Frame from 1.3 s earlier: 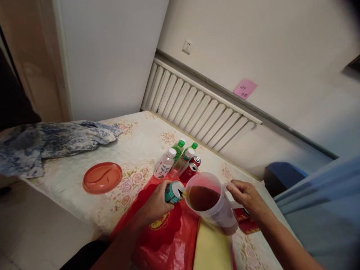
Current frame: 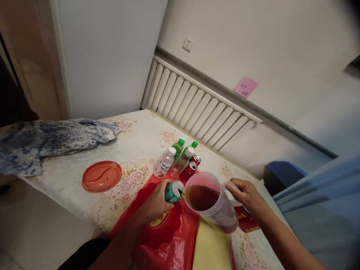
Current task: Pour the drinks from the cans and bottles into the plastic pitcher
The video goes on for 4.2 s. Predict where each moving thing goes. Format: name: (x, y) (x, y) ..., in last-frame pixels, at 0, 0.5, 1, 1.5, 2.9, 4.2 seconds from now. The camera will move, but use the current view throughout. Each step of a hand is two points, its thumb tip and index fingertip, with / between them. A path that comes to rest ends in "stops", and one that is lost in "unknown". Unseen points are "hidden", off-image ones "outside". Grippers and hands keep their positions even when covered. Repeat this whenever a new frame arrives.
clear plastic pitcher: (211, 202) (211, 202) (211, 202) (211, 202) (217, 189) (215, 183)
green drink can: (173, 191) (173, 192) (173, 192) (173, 192) (173, 190) (187, 208)
right hand: (224, 184)/(238, 194) (225, 184)/(238, 194) (224, 184)/(237, 193) (224, 184)/(237, 193) (245, 178)/(246, 192) (190, 221)/(194, 195)

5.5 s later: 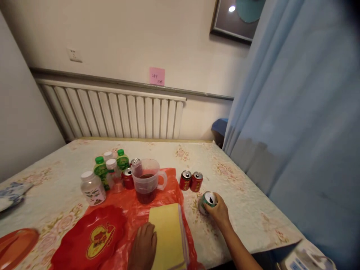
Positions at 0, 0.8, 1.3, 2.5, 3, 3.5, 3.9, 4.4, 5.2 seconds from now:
green drink can: (207, 202) (208, 187) (207, 188) (207, 185) (207, 185) (207, 186) (207, 191) stops
left hand: (153, 233)/(156, 229) (154, 232)/(155, 227) (154, 232)/(155, 227) (155, 232)/(155, 227) (155, 232)/(155, 228) (154, 233)/(155, 227) (152, 234)/(156, 232) (140, 227)/(144, 227) (97, 214)/(103, 210)
right hand: (206, 202)/(210, 194) (206, 187)/(211, 181) (206, 194)/(210, 186) (206, 193)/(209, 185) (206, 192)/(209, 186) (206, 193)/(209, 186) (208, 198)/(212, 192) unknown

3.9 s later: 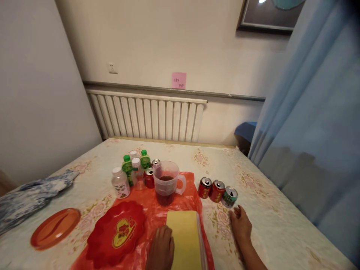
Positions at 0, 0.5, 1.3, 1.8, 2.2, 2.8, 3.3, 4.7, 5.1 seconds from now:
clear plastic pitcher: (166, 182) (166, 182) (166, 182) (166, 182) (166, 182) (166, 182) hidden (156, 188) (151, 198)
red drink can: (149, 178) (149, 178) (149, 178) (147, 183) (144, 183) (140, 182) (127, 201) (124, 203) (124, 204)
left hand: (170, 237)/(174, 236) (159, 227)/(162, 228) (124, 207)/(128, 203) (118, 208)/(125, 204) (119, 207)/(125, 203) (124, 205)/(125, 192) (124, 212)/(125, 190) (113, 218)/(119, 194) (112, 221)/(119, 196)

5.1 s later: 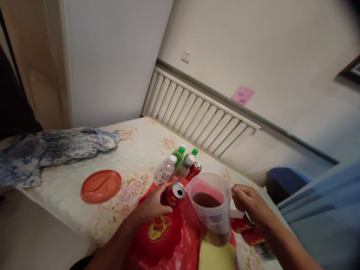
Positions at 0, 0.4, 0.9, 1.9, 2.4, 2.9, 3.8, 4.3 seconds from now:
left hand: (169, 210)/(175, 184) (169, 211)/(175, 185) (169, 213)/(177, 188) (169, 214)/(178, 190) stops
right hand: (231, 187)/(240, 203) (225, 188)/(238, 200) (224, 188)/(239, 199) (223, 188)/(237, 198) stops

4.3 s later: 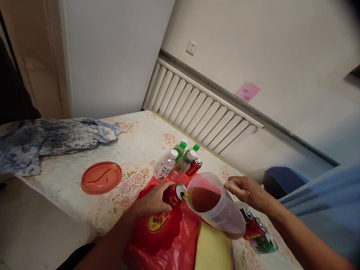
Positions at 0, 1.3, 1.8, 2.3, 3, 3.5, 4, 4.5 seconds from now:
clear plastic pitcher: (215, 205) (213, 190) stops
red drink can: (175, 194) (176, 191) (188, 204) (248, 266) outside outside (293, 258) (287, 255)
left hand: (168, 208)/(179, 186) (169, 206)/(178, 181) (180, 221)/(187, 191) outside/(241, 239) (230, 259)/(224, 238) (220, 255)/(219, 244) stops
right hand: (223, 184)/(236, 194) (236, 190)/(237, 202) (246, 205)/(243, 203) outside/(244, 238) outside (295, 266)/(303, 263) (284, 254)/(292, 252) (277, 260)/(281, 257)

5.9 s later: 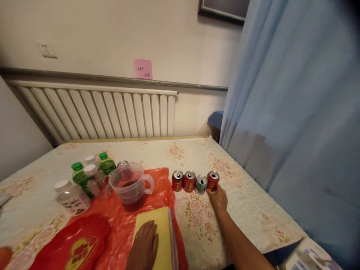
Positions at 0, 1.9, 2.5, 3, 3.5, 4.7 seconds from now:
red drink can: (212, 181) (174, 199) stops
red drink can: (123, 167) (123, 167) (121, 175) (119, 163) (69, 212) (74, 232)
left hand: (156, 235)/(157, 227) (89, 225)/(97, 222) (64, 243)/(78, 230) (62, 238)/(77, 226) unknown
right hand: (209, 189)/(213, 184) (139, 163)/(142, 160) (119, 176)/(117, 170) (116, 164)/(116, 160) (63, 213)/(50, 205) (140, 183)/(143, 194)

